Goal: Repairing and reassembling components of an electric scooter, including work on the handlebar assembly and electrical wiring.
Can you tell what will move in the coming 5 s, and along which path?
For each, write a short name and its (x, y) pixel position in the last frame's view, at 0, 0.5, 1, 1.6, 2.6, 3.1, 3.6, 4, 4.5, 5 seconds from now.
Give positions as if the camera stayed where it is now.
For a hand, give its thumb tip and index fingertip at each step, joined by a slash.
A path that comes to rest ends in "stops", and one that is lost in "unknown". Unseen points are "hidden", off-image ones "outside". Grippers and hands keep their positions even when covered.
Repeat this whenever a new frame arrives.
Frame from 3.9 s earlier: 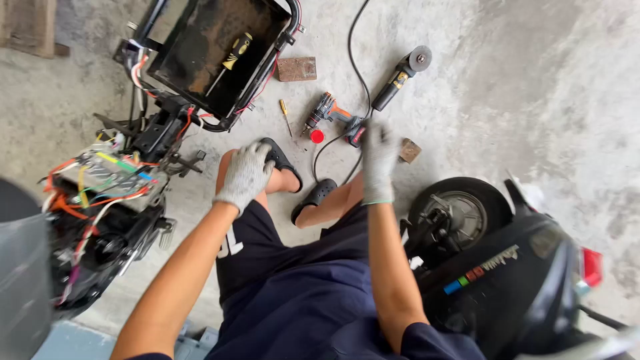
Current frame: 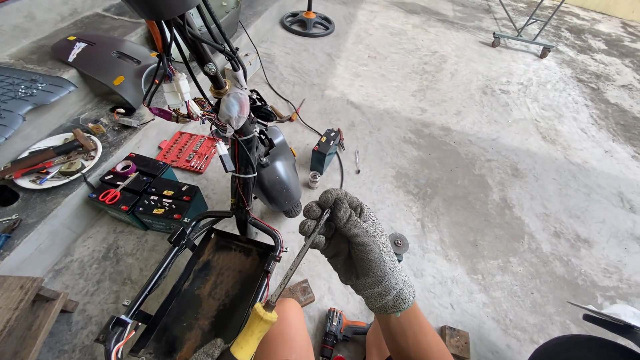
large yellow and black screwdriver: (270, 305) (269, 293) (252, 185) outside (249, 70) (255, 118) (257, 139) (253, 143) (268, 106) (271, 112)
scooter handlebar assembly with grey display cover: (165, 8) (165, 8) (165, 8) (165, 8) (165, 8) (165, 8) (165, 8) (165, 8) (165, 8) outside
right hand: (343, 205)/(324, 201) (336, 198)/(318, 198) (303, 66)/(283, 69) outside outside (258, 24)/(243, 35) (232, 10)/(216, 31) (225, 21)/(218, 42) outside outside

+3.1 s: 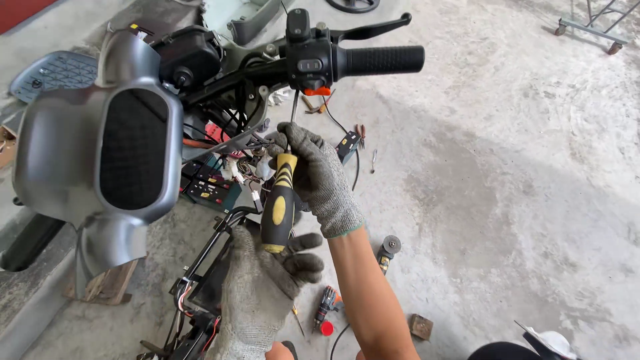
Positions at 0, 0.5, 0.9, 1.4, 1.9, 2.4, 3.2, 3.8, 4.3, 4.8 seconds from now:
large yellow and black screwdriver: (286, 168) (270, 155) (268, 154) (277, 136) (279, 142) (278, 145) (287, 146) (287, 146) (258, 133) (272, 139)
scooter handlebar assembly with grey display cover: (190, 115) (190, 115) (190, 115) (190, 115) (167, 96) (174, 98) (164, 87) stops
left hand: (243, 236)/(284, 213) (220, 198)/(275, 189) (217, 212)/(270, 196) (249, 189)/(290, 172) (255, 185)/(286, 173) (267, 182)/(284, 181) (295, 172)/(296, 176) (298, 181)/(284, 173) (279, 167)/(249, 153) (257, 183)/(279, 169)
right hand: (295, 129)/(284, 130) (278, 119)/(265, 125) (272, 119)/(266, 126) (276, 91)/(273, 95) (287, 71)/(302, 3) (304, 36)/(307, 11) (296, 33)/(291, 14) (296, 32)/(289, 13) (296, 38)/(290, 19) (297, 37)/(291, 13)

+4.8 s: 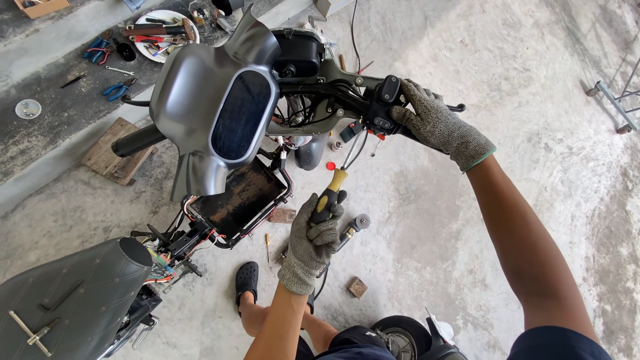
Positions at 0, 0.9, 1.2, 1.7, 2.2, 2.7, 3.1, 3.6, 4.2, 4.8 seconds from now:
left hand: (321, 206)/(334, 194) (338, 202)/(325, 185) (333, 197)/(339, 193) (342, 205)/(333, 190) (345, 208)/(330, 187) (344, 206)/(327, 188) (327, 200)/(333, 193) (337, 188)/(342, 189) (346, 199)/(328, 180) (352, 199)/(329, 184)

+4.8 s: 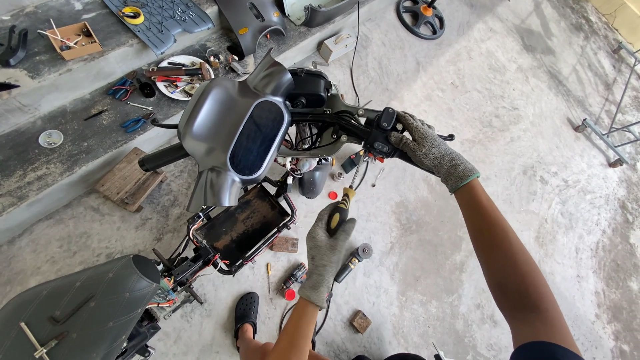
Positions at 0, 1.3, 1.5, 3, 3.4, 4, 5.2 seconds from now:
large yellow and black screwdriver: (348, 193) (344, 203) (343, 205) outside outside hidden hidden
scooter handlebar assembly with grey display cover: (290, 124) (281, 133) (282, 135) (305, 127) (293, 150) (285, 142) (296, 156)
left hand: (354, 219)/(333, 205) (348, 223)/(344, 225) (349, 225)/(339, 222) outside outside (328, 237)/(324, 228) (321, 202)/(333, 185)
right hand: (391, 136)/(393, 116) (384, 144)/(388, 122) (383, 145)/(386, 124) (438, 169)/(436, 159) (417, 201)/(422, 191) (417, 209)/(405, 209) (430, 187)/(420, 194)

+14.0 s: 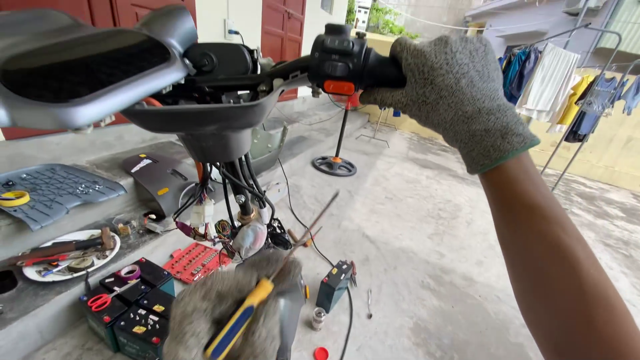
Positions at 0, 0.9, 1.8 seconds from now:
small yellow and blue screwdriver: (270, 280) (345, 177) (354, 169)
scooter handlebar assembly with grey display cover: (205, 88) (219, 87) (215, 86)
left hand: (298, 349)/(290, 318) (356, 178)/(368, 156) (352, 197)/(367, 187)
right hand: (370, 105)/(411, 69) (375, 105)/(413, 87) (369, 125)/(417, 85)

